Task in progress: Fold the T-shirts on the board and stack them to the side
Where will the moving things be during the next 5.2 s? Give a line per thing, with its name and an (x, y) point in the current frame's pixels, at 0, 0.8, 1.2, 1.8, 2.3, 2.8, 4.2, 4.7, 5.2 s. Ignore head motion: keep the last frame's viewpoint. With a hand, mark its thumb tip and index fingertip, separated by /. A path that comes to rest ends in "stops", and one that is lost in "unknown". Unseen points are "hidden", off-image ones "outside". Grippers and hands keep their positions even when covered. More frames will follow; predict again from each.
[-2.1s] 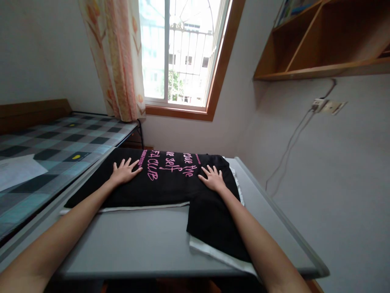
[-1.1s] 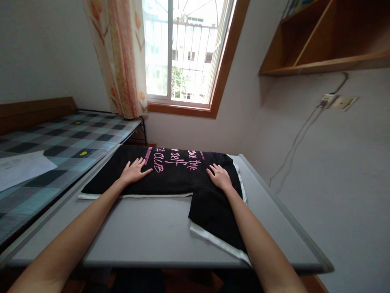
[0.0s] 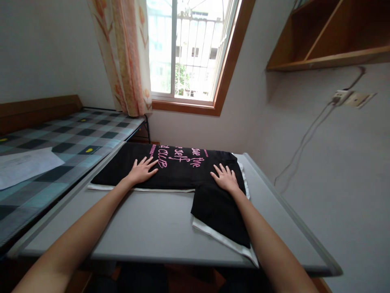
white T-shirt: (175, 190) (174, 200) stops
left hand: (158, 170)/(159, 161) (155, 175)/(156, 166) (143, 171)/(142, 162) (144, 170)/(142, 162) (146, 173)/(146, 163) (146, 174)/(145, 164) (215, 201)/(211, 201) (193, 176)/(198, 170) (195, 179)/(196, 177)
right hand: (211, 173)/(214, 166) (213, 180)/(216, 171) (214, 179)/(217, 172) (220, 178)/(222, 171) (218, 180)/(221, 171) (223, 182)/(224, 174) (231, 178)/(228, 176) (235, 176)/(233, 182) (229, 177)/(230, 180)

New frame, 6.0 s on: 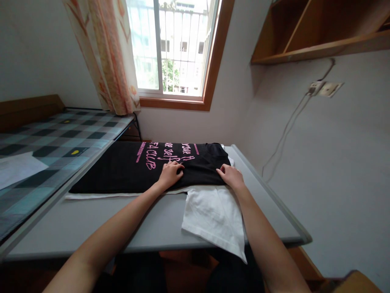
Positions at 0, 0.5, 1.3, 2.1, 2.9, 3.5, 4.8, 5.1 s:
left hand: (183, 171)/(184, 170) (189, 173)/(188, 168) (188, 173)/(185, 169) (187, 174)/(186, 169) (186, 173)/(184, 166) (189, 171)/(188, 170) (190, 178)/(190, 168) (191, 178)/(190, 170)
right hand: (217, 169)/(220, 171) (211, 169)/(208, 165) (212, 165)/(213, 163) (205, 165)/(203, 163) (205, 156)/(205, 155) (219, 161)/(220, 165) (200, 170)/(202, 163) (201, 171)/(203, 163)

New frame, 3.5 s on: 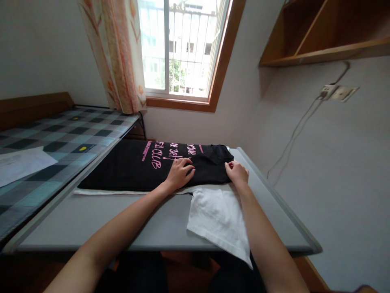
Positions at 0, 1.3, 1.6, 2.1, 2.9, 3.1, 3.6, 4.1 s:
black T-shirt with pink lettering: (169, 164) (169, 164) (169, 164) (169, 164) (168, 168) (168, 171) (167, 177) (167, 172)
white T-shirt: (210, 208) (210, 208) (210, 208) (210, 208) (212, 218) (213, 223) (171, 198) (171, 198)
left hand: (195, 172)/(194, 171) (196, 179)/(195, 169) (196, 178)/(195, 171) (144, 156)/(142, 151) (142, 162)/(138, 155) (139, 166)/(136, 158) (141, 181)/(138, 183) (165, 210)/(165, 201)
right hand: (225, 163)/(226, 167) (206, 171)/(208, 164) (206, 172)/(208, 164) (208, 163)/(211, 158) unknown

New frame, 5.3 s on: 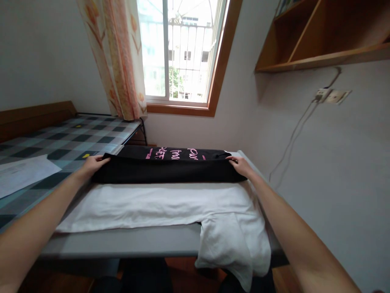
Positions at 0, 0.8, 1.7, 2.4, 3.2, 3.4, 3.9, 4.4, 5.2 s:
black T-shirt with pink lettering: (170, 165) (172, 164) (173, 167) (174, 172) stops
white T-shirt: (174, 203) (174, 203) (174, 203) (176, 218) stops
right hand: (229, 161)/(225, 161) (222, 162)/(222, 160) (199, 187)/(198, 173) (207, 168)/(209, 170) (237, 174)/(238, 174) unknown

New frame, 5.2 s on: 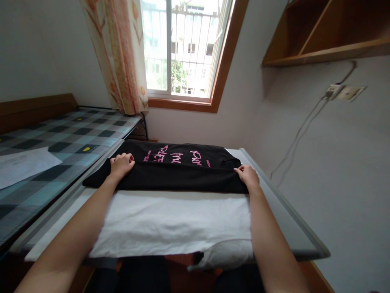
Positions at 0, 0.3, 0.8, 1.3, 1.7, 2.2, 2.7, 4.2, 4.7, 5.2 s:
black T-shirt with pink lettering: (173, 167) (173, 167) (174, 167) (174, 167) (174, 167) (176, 168) (175, 170) (174, 178) stops
white T-shirt: (174, 215) (174, 215) (174, 215) (174, 215) (174, 215) (176, 215) (175, 223) (174, 236) stops
left hand: (133, 161)/(133, 162) (132, 159)/(131, 160) (157, 163)/(158, 160) (171, 179)/(173, 166) (171, 177)/(172, 166) (166, 173)/(164, 162) (165, 177)/(164, 165) (165, 163)/(166, 159) (173, 170)/(174, 164) (173, 170)/(174, 164)
right hand: (235, 169)/(236, 172) (235, 169)/(236, 171) (209, 163)/(210, 159) (216, 172)/(220, 165) (221, 168)/(225, 163) (206, 167)/(208, 163) stops

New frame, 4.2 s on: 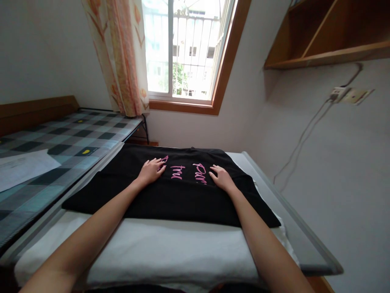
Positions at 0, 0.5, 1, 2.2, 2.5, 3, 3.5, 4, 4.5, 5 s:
left hand: (165, 167)/(166, 163) (173, 175)/(174, 168) stops
right hand: (210, 172)/(210, 166) (209, 174)/(209, 168) (209, 174)/(210, 168) (209, 174)/(209, 168) (209, 174)/(209, 168) (213, 157)/(212, 158) (217, 148)/(219, 147) (218, 147)/(219, 147) (218, 144)/(218, 143) (216, 147)/(216, 144)

